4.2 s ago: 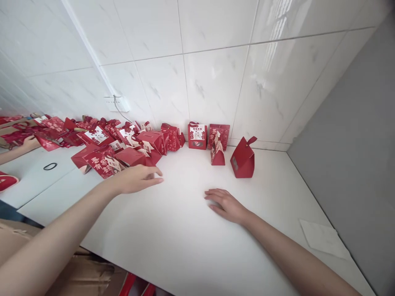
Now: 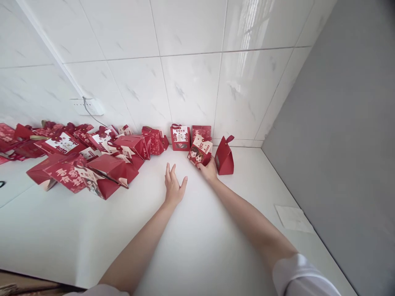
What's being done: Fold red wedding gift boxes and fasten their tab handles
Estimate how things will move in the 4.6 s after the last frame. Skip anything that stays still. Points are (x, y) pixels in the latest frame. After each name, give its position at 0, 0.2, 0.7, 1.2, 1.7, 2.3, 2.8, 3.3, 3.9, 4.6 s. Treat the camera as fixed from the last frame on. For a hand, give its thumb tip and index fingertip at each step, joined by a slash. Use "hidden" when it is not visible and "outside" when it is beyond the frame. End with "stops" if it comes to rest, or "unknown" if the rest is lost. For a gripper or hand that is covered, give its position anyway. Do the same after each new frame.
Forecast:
red gift box with cartoon wedding couple and cream top: (200, 151) (193, 168) (195, 171) (196, 170) (194, 172) (197, 173) (197, 173) (198, 171) (198, 176) (198, 177)
left hand: (186, 177)/(176, 164) (184, 174)/(178, 164) (185, 176)/(189, 172) (194, 189)/(190, 172) (197, 191)/(193, 174) (195, 194)/(192, 174) (187, 176)/(191, 180) (191, 180)/(190, 173) (195, 186)/(186, 168) (195, 186)/(191, 170)
right hand: (198, 162)/(209, 154) (206, 166)/(202, 161) (207, 175)/(203, 165) (205, 176)/(200, 169) (198, 192)/(200, 169) (198, 193)/(199, 173) (209, 173)/(203, 176) (206, 177)/(202, 175) (204, 178)/(203, 176) (204, 179)/(201, 181)

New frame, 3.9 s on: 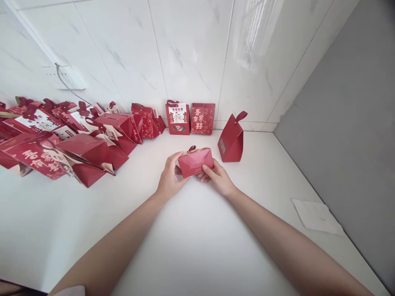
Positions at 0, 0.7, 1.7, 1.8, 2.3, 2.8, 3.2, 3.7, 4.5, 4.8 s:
red gift box with cartoon wedding couple and cream top: (196, 162) (195, 164) (193, 164) (193, 163) (195, 150) (191, 165) stops
left hand: (191, 175)/(181, 152) (192, 175)/(186, 155) (192, 176)/(186, 156) (192, 175)/(186, 156) (186, 171)/(186, 152) (185, 169)/(192, 156) stops
right hand: (203, 165)/(202, 162) (202, 166)/(199, 169) (202, 167)/(199, 166) (201, 167)/(198, 166) (205, 171)/(199, 156) (203, 174)/(204, 154) (199, 175)/(198, 156) stops

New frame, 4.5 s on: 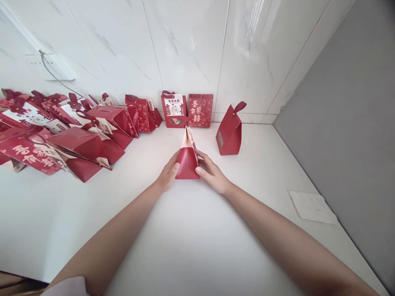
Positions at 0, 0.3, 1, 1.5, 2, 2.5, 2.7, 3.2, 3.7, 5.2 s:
left hand: (178, 162)/(188, 150) (178, 163)/(187, 149) (179, 162)/(190, 151) (178, 161)/(190, 151) (177, 161)/(189, 150) (175, 159)/(188, 153) (171, 152)/(176, 150) (175, 157)/(183, 151) stops
right hand: (195, 168)/(194, 149) (195, 168)/(195, 149) (196, 169)/(194, 150) (195, 170)/(195, 150) (195, 169)/(195, 150) (196, 169)/(195, 150) (200, 160)/(205, 145) (199, 161)/(197, 160) stops

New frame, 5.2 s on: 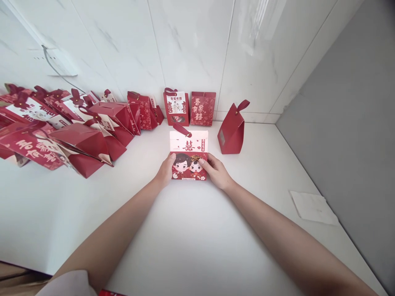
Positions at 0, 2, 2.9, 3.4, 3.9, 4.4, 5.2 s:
red gift box with cartoon wedding couple and cream top: (189, 155) (189, 156) (189, 155) (187, 154) (191, 159) (195, 155) (193, 174)
right hand: (200, 159)/(196, 157) (200, 159)/(197, 160) (200, 160)/(201, 164) (204, 156)/(209, 141) (185, 145)/(181, 107) (216, 122)/(204, 118) (212, 162)/(212, 153)

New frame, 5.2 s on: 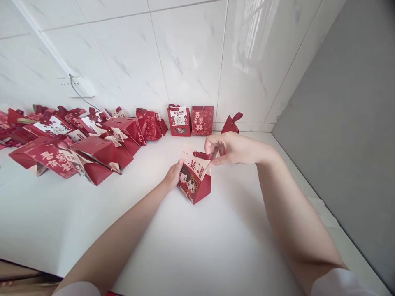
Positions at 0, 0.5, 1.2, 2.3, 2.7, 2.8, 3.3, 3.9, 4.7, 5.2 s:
red gift box with cartoon wedding couple and cream top: (195, 178) (197, 181) (207, 192) (209, 173) (202, 174) (198, 175) (199, 177) stops
left hand: (181, 158)/(195, 165) (183, 163)/(192, 169) (196, 173)/(203, 179) (197, 171)/(200, 164) (193, 164)/(193, 157) (194, 161)/(192, 155) (196, 157)/(195, 163) (196, 161)/(196, 165) (196, 162)/(195, 166) (194, 161)/(192, 165)
right hand: (211, 166)/(211, 158) (213, 173)/(219, 166) (204, 159)/(198, 158) (207, 150)/(204, 141) (203, 154)/(203, 156) (200, 155)/(201, 158) (199, 156)/(208, 158) (198, 158)/(206, 160) (202, 166)/(204, 162) (201, 160)/(205, 163)

